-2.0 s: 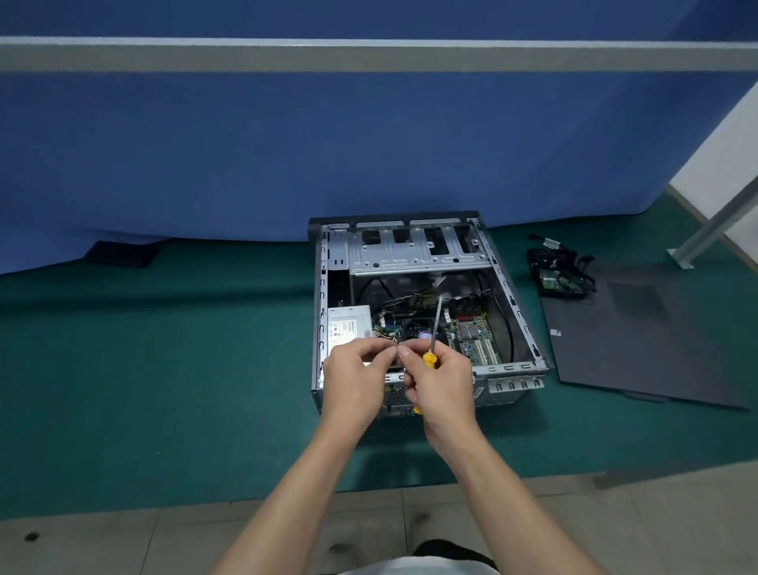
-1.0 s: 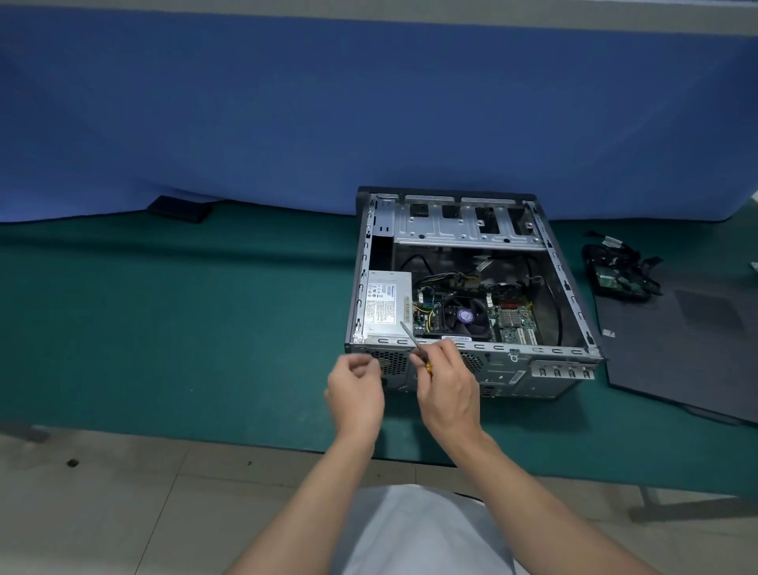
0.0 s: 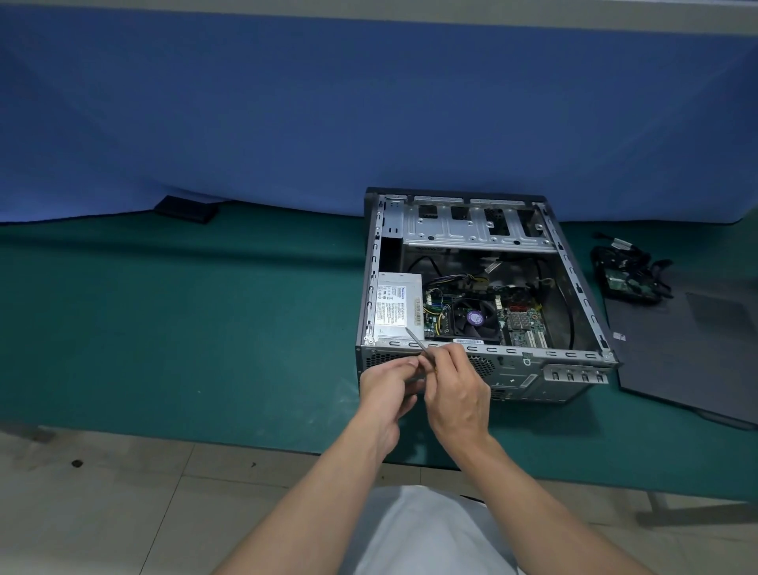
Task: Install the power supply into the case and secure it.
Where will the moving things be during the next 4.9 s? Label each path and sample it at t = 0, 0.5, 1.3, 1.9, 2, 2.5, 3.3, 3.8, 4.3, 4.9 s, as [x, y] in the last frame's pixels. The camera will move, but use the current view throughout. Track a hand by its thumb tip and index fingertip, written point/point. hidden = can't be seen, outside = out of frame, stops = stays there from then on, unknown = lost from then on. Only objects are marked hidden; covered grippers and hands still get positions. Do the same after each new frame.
yellow-handled screwdriver: [425, 351] [423, 351] [440, 389] [433, 391] [433, 390] [431, 408] stops
left hand: [416, 369]/[428, 359] [417, 365]/[429, 361] [421, 349]/[424, 360] [423, 353]/[422, 359] [421, 355]/[422, 358] [424, 357]/[428, 366] [429, 365]/[431, 368] [424, 366]/[430, 368] [430, 367]/[431, 368] [431, 366]/[430, 368]
right hand: [430, 354]/[430, 357] [428, 360]/[431, 359] [431, 384]/[422, 390] [434, 392]/[418, 412] [434, 390]/[418, 412] [428, 398]/[411, 402] [422, 392]/[415, 413] [420, 398]/[414, 413] [412, 406]/[410, 418] [421, 403]/[409, 418]

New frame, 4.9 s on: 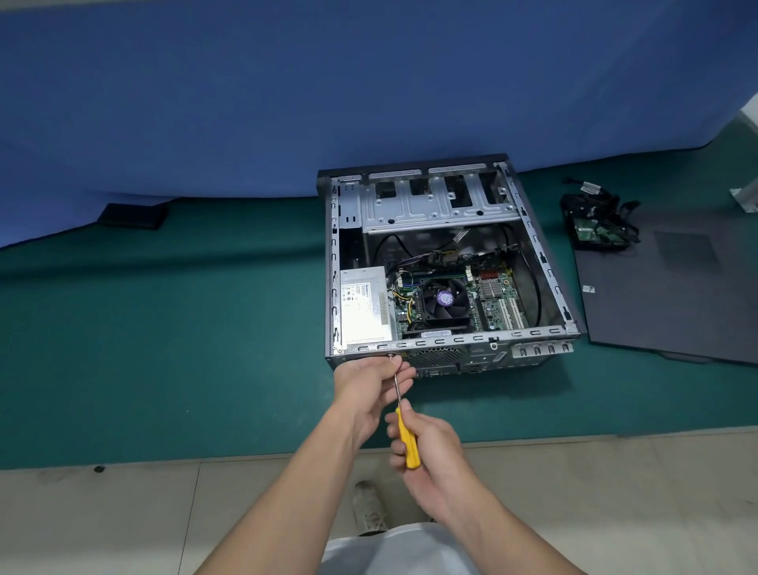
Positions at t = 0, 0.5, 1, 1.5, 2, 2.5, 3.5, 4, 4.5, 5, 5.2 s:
yellow-handled screwdriver: [400, 410] [398, 409] [399, 407] [399, 409] [397, 390] [401, 407] [402, 403] [402, 404] [398, 395] [396, 406] [396, 405]
left hand: [402, 365]/[401, 365] [401, 365]/[405, 366] [402, 360]/[402, 366] [387, 341]/[401, 365] [387, 341]/[401, 365] [400, 368]/[402, 367] [380, 339]/[400, 366] [397, 356]/[401, 367] [392, 342]/[401, 362] stops
right hand: [395, 404]/[385, 421] [389, 403]/[381, 411] [394, 403]/[385, 423] [400, 396]/[392, 416] [399, 395]/[390, 423] [400, 398]/[390, 418] [392, 388]/[393, 422] [396, 384]/[391, 411] [398, 400]/[389, 428] stops

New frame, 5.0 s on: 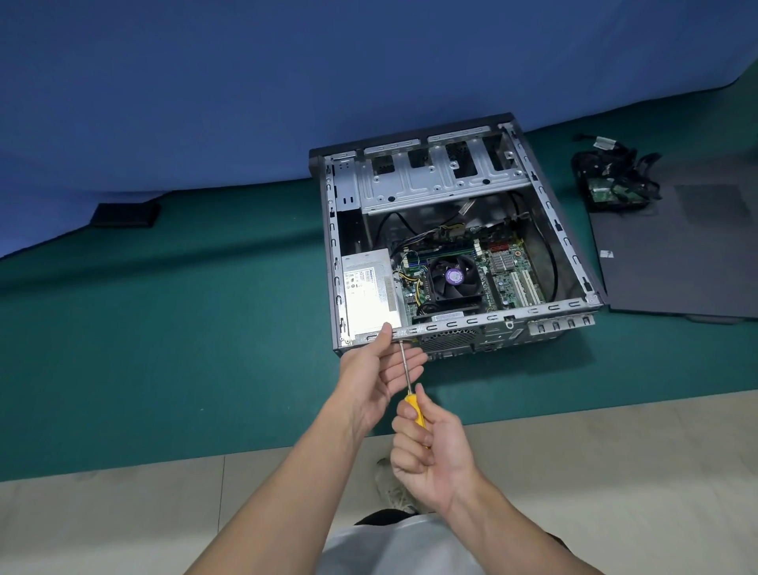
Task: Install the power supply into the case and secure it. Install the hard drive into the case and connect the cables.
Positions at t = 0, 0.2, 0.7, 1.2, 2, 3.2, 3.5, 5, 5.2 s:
yellow-handled screwdriver: [411, 397] [411, 396] [471, 387] [576, 252] stops
black SATA data cable with white tag: [606, 149] [606, 149] [606, 149] [606, 149] [606, 149] [606, 149] [606, 149] [626, 191] [604, 219]
black SATA power cable: [640, 172] [640, 172] [640, 172] [640, 172] [640, 172] [715, 190] [726, 195] stops
left hand: [397, 326]/[412, 350] [397, 327]/[412, 350] [397, 319]/[389, 346] [449, 285]/[418, 272] [574, 186]/[535, 147] [547, 190]/[539, 193] [546, 191]/[539, 193] [664, 157]/[651, 176] [655, 177]/[639, 174]
right hand: [415, 383]/[414, 415] [413, 385]/[411, 415] [464, 365]/[464, 403] [558, 247]/[565, 275] [586, 267]/[580, 261] [648, 245]/[647, 261] [620, 175]/[642, 182] [669, 137]/[673, 141] [658, 160]/[650, 162]

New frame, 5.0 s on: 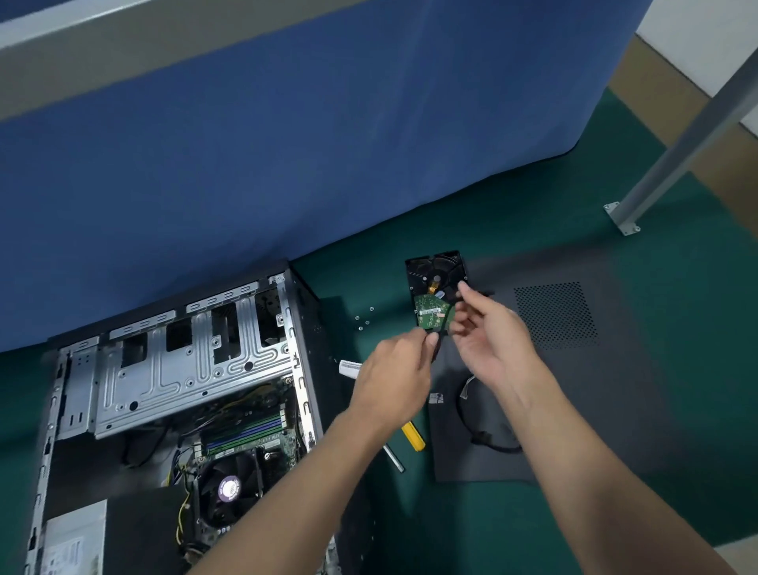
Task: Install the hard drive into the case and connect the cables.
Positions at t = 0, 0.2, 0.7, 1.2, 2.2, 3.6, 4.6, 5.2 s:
hard drive with green circuit board: [437, 292] [437, 292] [436, 292] [273, 274] outside outside [245, 325] [307, 337]
black SATA data cable with white tag: [444, 325] [452, 330] [466, 404] [422, 433] outside [64, 368] [353, 403] [387, 431]
black SATA power cable: [476, 427] [476, 427] [476, 427] [476, 427] [476, 427] [476, 427] [525, 413] [489, 397]
left hand: [433, 334]/[419, 362] [436, 349]/[429, 333] [370, 329]/[371, 316] [275, 280]/[280, 269] unknown
right hand: [450, 292]/[454, 297] [469, 290]/[465, 289] [408, 313]/[474, 297] [247, 359]/[319, 288] unknown

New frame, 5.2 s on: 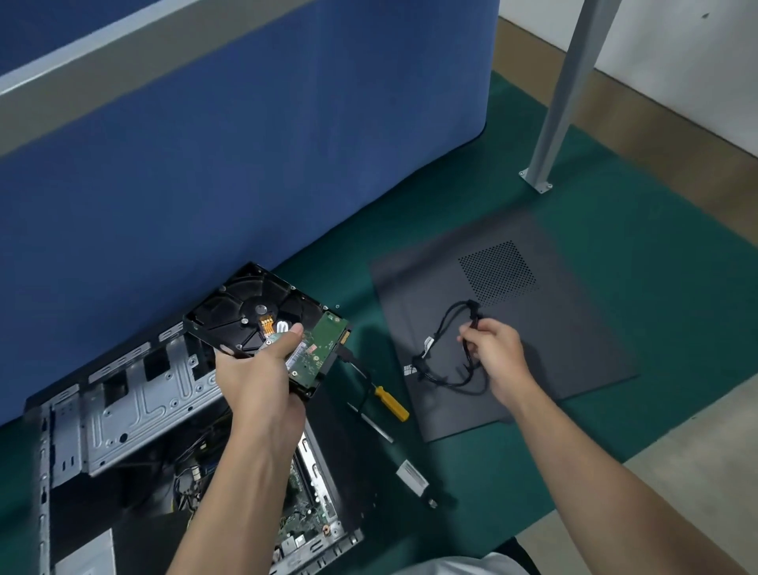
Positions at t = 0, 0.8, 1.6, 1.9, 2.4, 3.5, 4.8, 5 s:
hard drive with green circuit board: [270, 327] [269, 340] [180, 310] outside outside outside outside [83, 464]
black SATA data cable with white tag: [364, 400] [364, 416] [294, 392] [19, 444] hidden hidden outside outside
black SATA power cable: [448, 350] [453, 360] [387, 294] [188, 352] outside outside [99, 492] [190, 513]
left hand: [308, 327]/[268, 317] [306, 340]/[269, 333] [206, 314]/[163, 301] outside unknown
right hand: [462, 330]/[461, 334] [472, 380]/[457, 372] [375, 304]/[366, 299] [105, 231]/[85, 231] outside outside [127, 467]/[127, 424] [241, 412]/[254, 376]

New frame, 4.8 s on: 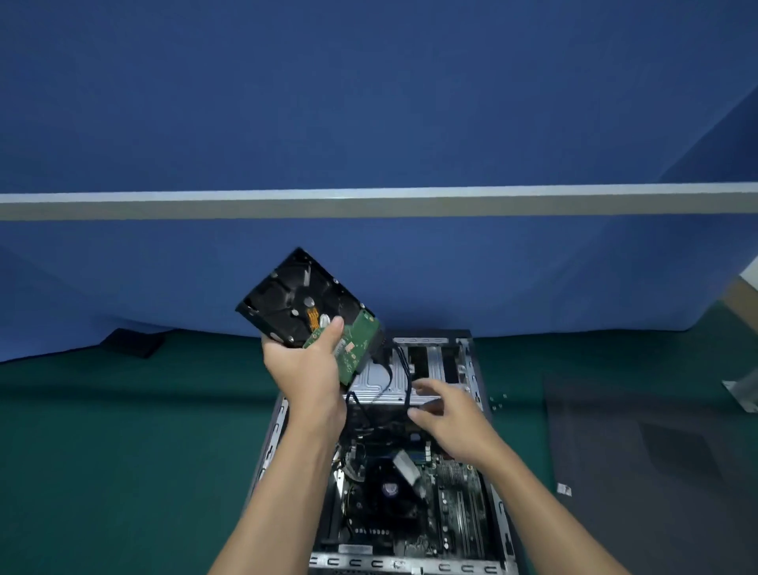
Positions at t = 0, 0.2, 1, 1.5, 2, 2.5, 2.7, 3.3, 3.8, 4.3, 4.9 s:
hard drive with green circuit board: [311, 317] [364, 388] [439, 449] [442, 419] [440, 413] [427, 375] stops
black SATA data cable with white tag: [385, 397] [410, 524] [440, 541] [438, 490] [438, 496] [422, 521] [416, 528] [425, 515] [385, 506] [372, 445] [405, 460]
black SATA power cable: [403, 409] [434, 442] [468, 457] [460, 414] [456, 410] [452, 397] [448, 415] [445, 429] [455, 418] [475, 425] [475, 425]
left hand: [342, 322]/[305, 311] [387, 396]/[363, 381] [450, 468]/[430, 443] [451, 417]/[448, 421] [439, 428]/[428, 428] [438, 414]/[426, 412] [422, 444]/[407, 427] [418, 464]/[416, 460] [424, 439]/[422, 441] [384, 405]/[385, 418] [391, 455]/[389, 469]
right hand: [406, 406]/[407, 380] [459, 423]/[470, 404] [477, 421]/[487, 438] [475, 422]/[486, 435] [475, 419]/[487, 435] [477, 416]/[488, 433] [478, 417]/[488, 434] [434, 506]/[444, 510] [392, 508]/[379, 509] [378, 433]/[374, 441] [418, 478]/[417, 477]

